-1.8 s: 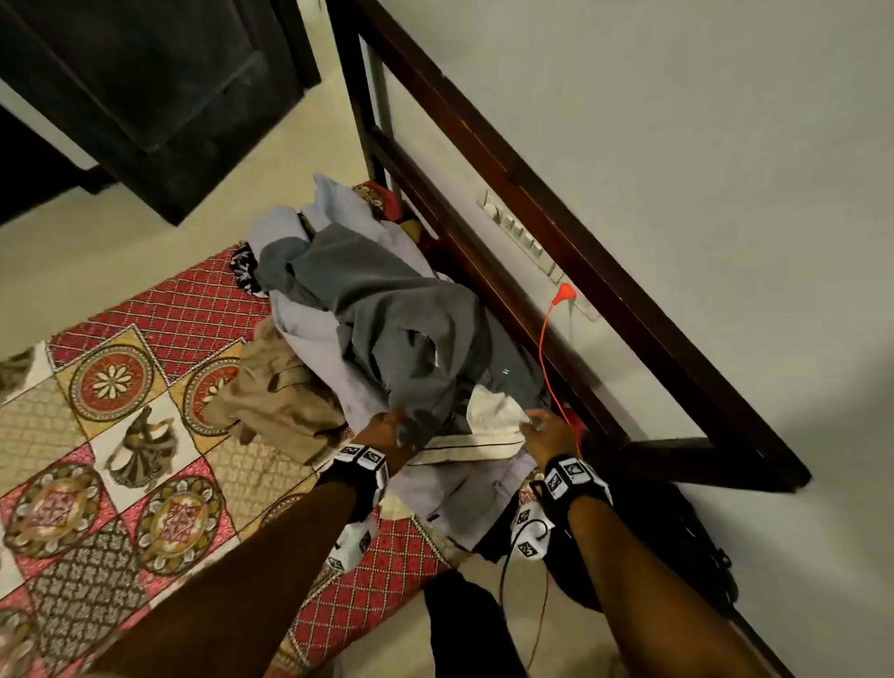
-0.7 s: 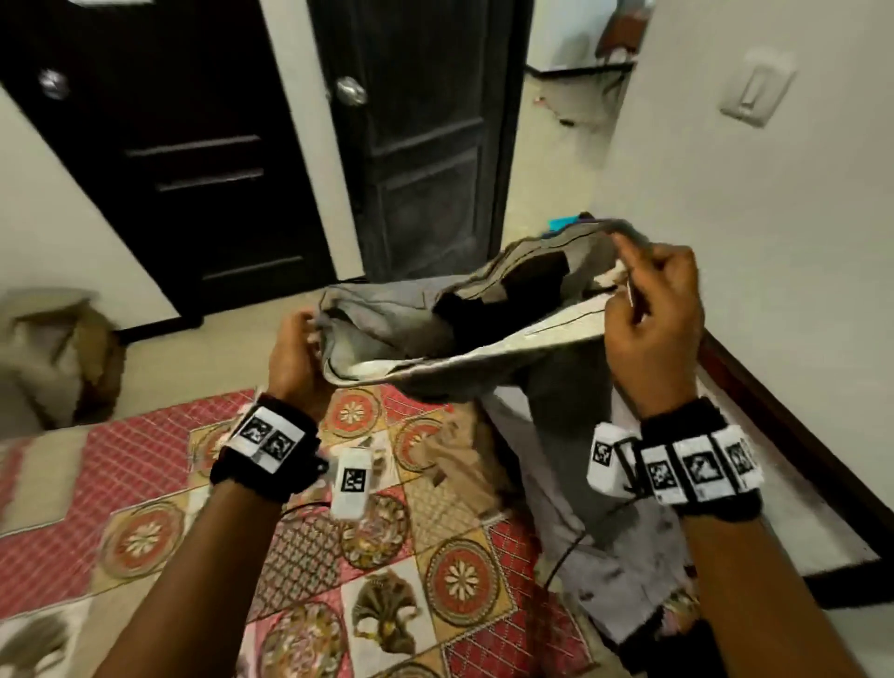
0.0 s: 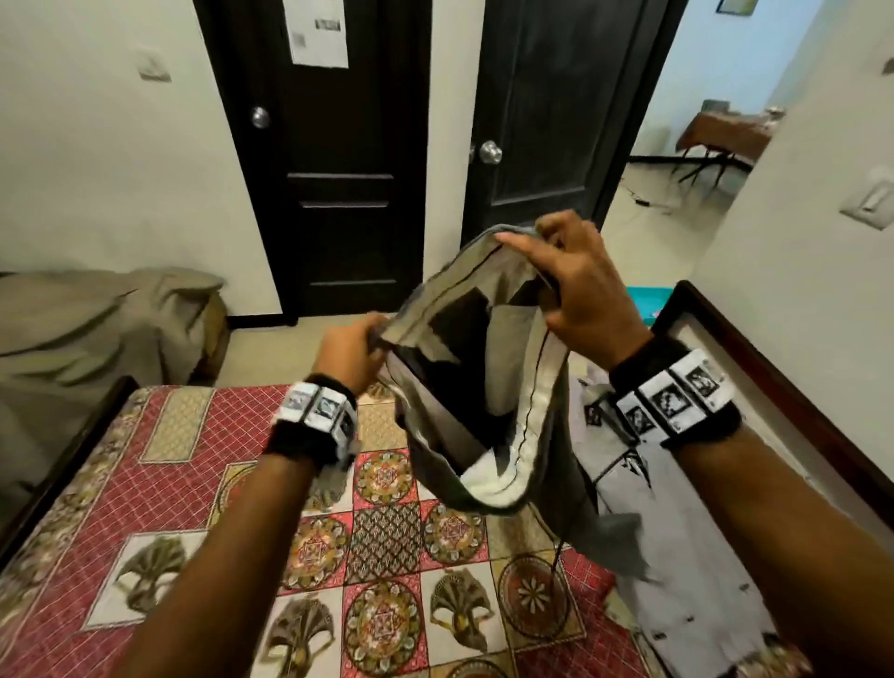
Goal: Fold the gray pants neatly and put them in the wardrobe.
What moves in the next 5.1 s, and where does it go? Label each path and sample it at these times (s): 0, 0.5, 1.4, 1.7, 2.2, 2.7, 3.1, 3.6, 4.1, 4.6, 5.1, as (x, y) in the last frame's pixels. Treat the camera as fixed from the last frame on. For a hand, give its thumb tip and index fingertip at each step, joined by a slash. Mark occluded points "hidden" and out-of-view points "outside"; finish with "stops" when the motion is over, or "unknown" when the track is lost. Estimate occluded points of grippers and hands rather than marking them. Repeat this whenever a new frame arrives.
gray pants: (489, 419) (372, 367) (388, 568) (451, 547) (477, 579) (462, 635) (438, 608) (362, 403) (328, 288) (317, 194) (325, 366)
left hand: (378, 348)/(387, 331) (175, 189)/(210, 187) (281, 410)/(217, 386) (419, 565)/(424, 578) (385, 447)/(398, 455) (475, 569)/(496, 469) (293, 458)/(306, 423) (111, 199)/(114, 201) (130, 120)/(160, 109) (160, 50)/(160, 39) (174, 403)/(173, 385)
right hand: (533, 284)/(509, 224) (586, 255)/(561, 237) (506, 315)/(542, 341) (456, 381)/(429, 356) (595, 468)/(608, 478) (503, 601)/(529, 601) (552, 532)/(542, 514) (525, 186)/(511, 166) (464, 104)/(464, 94) (453, 46)/(427, 38) (477, 358)/(463, 343)

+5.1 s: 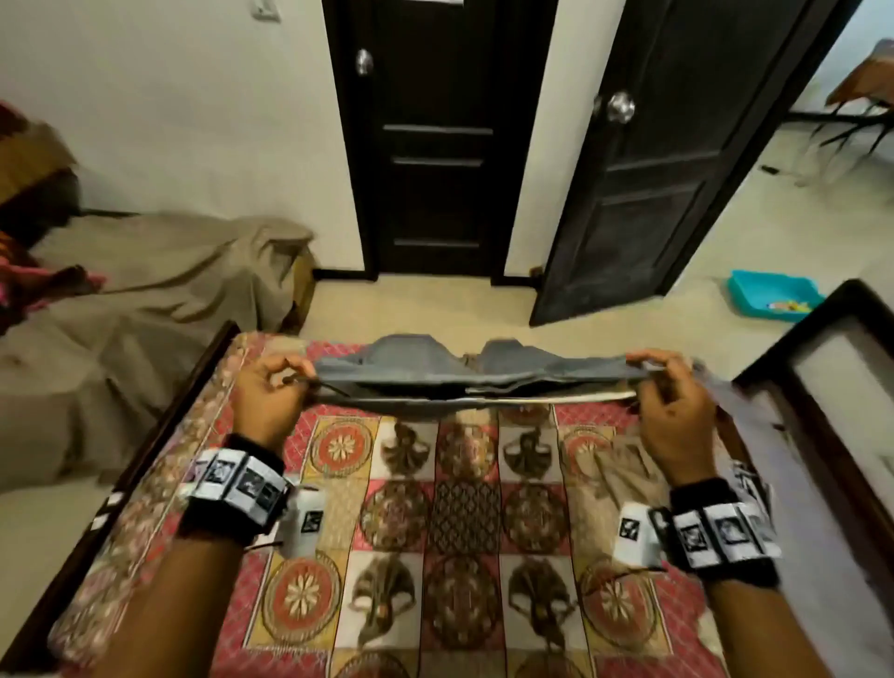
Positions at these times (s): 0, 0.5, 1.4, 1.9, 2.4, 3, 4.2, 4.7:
gray pants: (468, 369) (468, 544) (452, 541) (453, 539) (446, 548) (446, 553) (424, 522) (423, 521)
left hand: (309, 388)/(314, 374) outside outside (376, 632)/(362, 642) (355, 631)/(345, 616) (352, 531)/(349, 539) (394, 410)/(383, 422) (388, 414)/(388, 400)
right hand: (645, 379)/(630, 360) outside/(555, 654) outside (543, 655)/(552, 663) (546, 649)/(554, 645) (539, 534)/(548, 544) (424, 415)/(434, 419) (436, 407)/(441, 408)

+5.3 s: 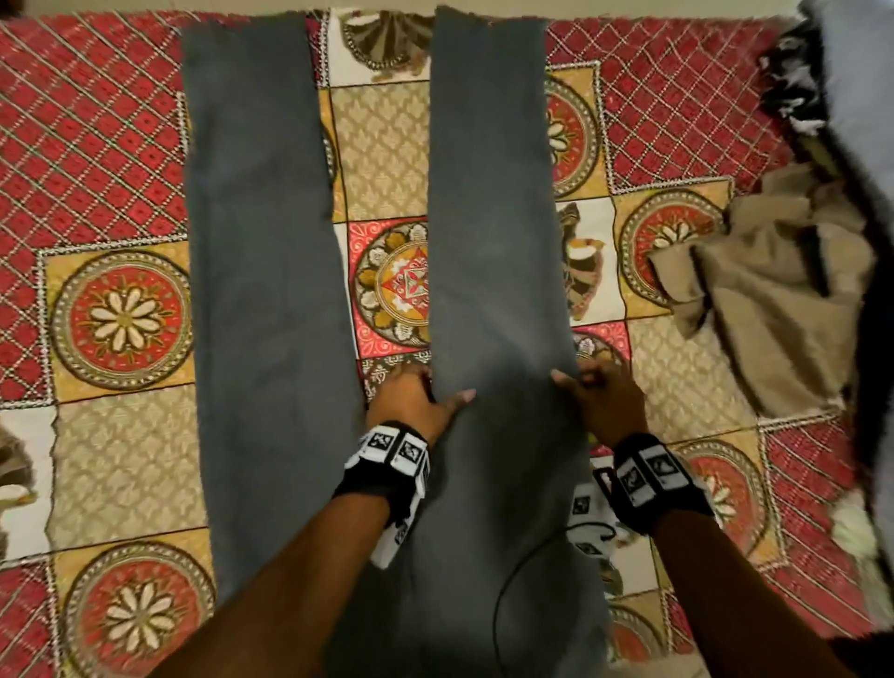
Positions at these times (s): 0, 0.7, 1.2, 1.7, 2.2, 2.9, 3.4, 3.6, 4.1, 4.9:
gray pants: (454, 447) (443, 416) (437, 428) (446, 409) (420, 465) (426, 503) (431, 432) (430, 404) (480, 416) (450, 407)
left hand: (470, 387)/(432, 394) (458, 253)/(465, 232) (441, 249)/(410, 164) (484, 379)/(447, 310) (496, 563)/(455, 510) (494, 619)/(456, 569) (453, 488)/(419, 446) (467, 458)/(438, 413) (474, 380)/(440, 326) (457, 301)/(457, 174)
right hand: (551, 375)/(573, 389) (536, 231)/(532, 199) (516, 224)/(557, 141) (517, 353)/(535, 257) (528, 573)/(509, 520) (537, 602)/(571, 544) (537, 516)/(563, 450) (527, 461)/(543, 404) (536, 368)/(566, 313) (486, 229)/(493, 164)

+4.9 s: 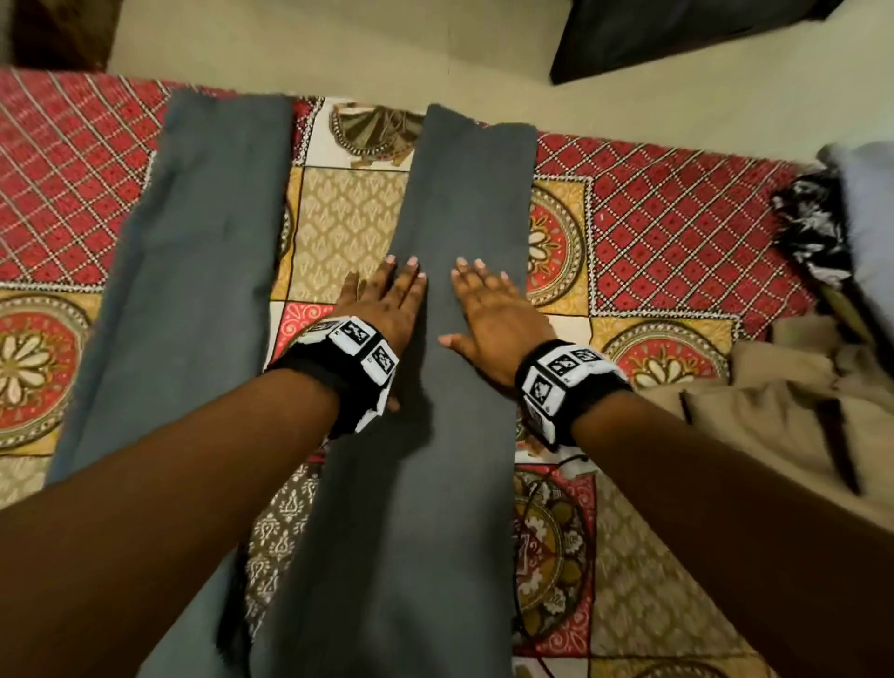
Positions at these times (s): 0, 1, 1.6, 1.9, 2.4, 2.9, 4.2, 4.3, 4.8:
gray pants: (349, 545) (217, 605) (232, 572) (212, 530) (222, 552) (191, 583) (192, 542) (207, 533) (208, 510)
left hand: (390, 409)/(416, 269) outside outside (122, 630)/(84, 569) (95, 576)/(84, 501) (113, 455)/(102, 386) (164, 314)/(158, 219) (167, 317)/(172, 214) (157, 322)/(151, 182)
right hand: (440, 333)/(460, 264) outside (150, 587)/(144, 503) (175, 582)/(120, 538) (235, 466)/(293, 393) (156, 497)/(228, 431) (168, 279)/(185, 211) (191, 289)/(212, 204) (201, 286)/(194, 156)

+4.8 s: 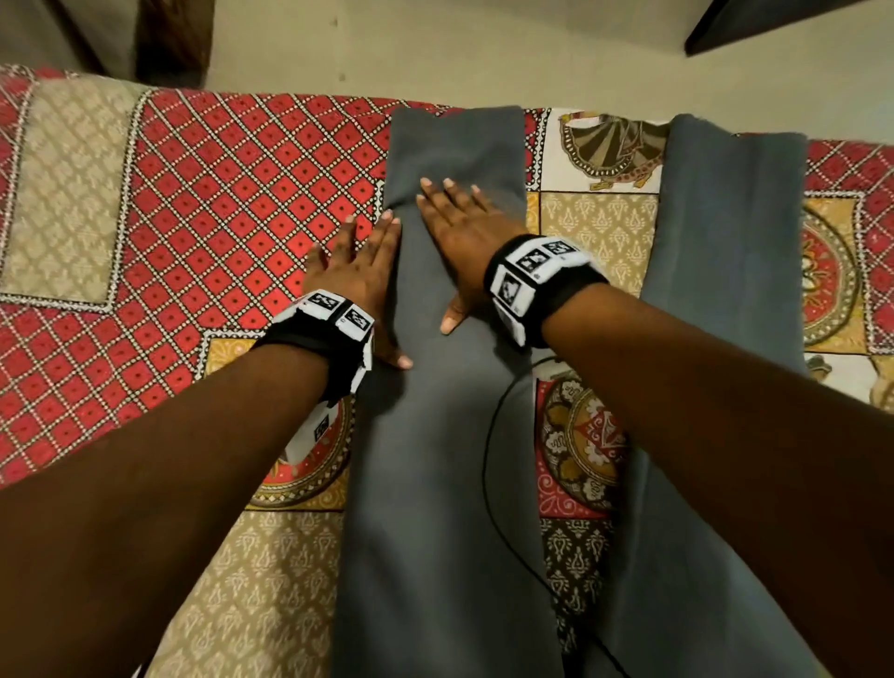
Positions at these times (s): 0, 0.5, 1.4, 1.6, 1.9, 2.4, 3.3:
gray pants: (510, 573) (512, 581) (540, 619) (540, 634) outside outside (577, 662)
left hand: (407, 370)/(391, 220) (413, 369)/(415, 241) outside/(380, 646) outside/(375, 653) outside outside outside
right hand: (445, 330)/(429, 188) (429, 349)/(475, 247) outside/(502, 673) outside/(537, 676) outside outside (893, 495)/(891, 508)

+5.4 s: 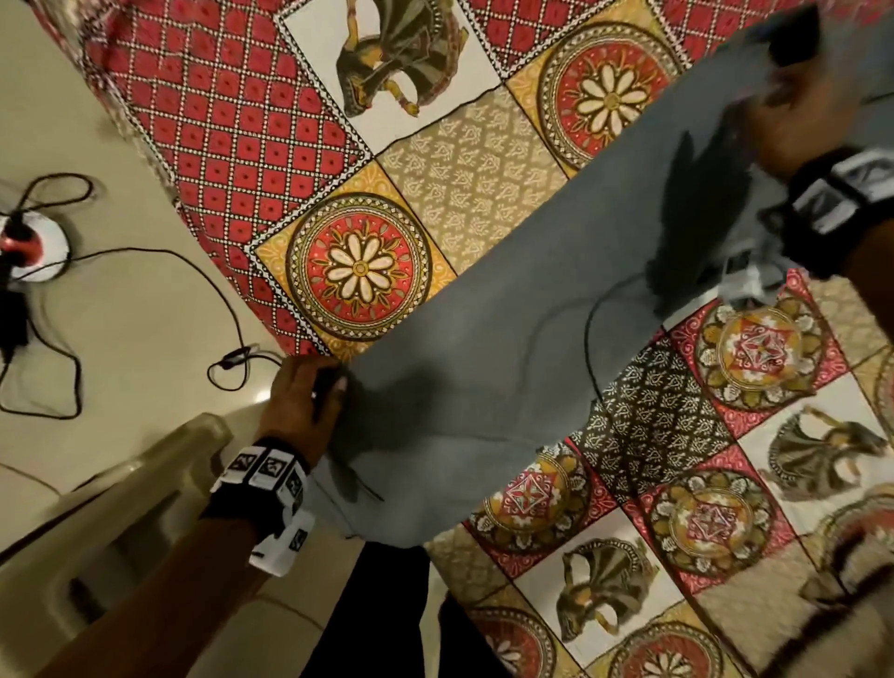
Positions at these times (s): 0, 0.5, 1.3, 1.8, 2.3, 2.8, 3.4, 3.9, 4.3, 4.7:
gray pants: (559, 322) (569, 321) (548, 359) (580, 341) (582, 319) (596, 282) (606, 272) (621, 280) (648, 270) (627, 272)
left hand: (337, 386)/(332, 366) (349, 389)/(332, 383) (415, 562)/(400, 552) (445, 489)/(435, 464) (540, 390)/(517, 274) (574, 359)/(522, 264) (702, 316)/(677, 305) (693, 307)/(660, 303) (705, 339)/(684, 339) (688, 335)/(684, 292)
right hand: (742, 90)/(761, 88) (568, 438)/(582, 421) (596, 396)/(594, 417) (559, 441)/(566, 412) (564, 291)/(571, 247) (651, 239)/(708, 177) (877, 108)/(889, 60) outside outside outside

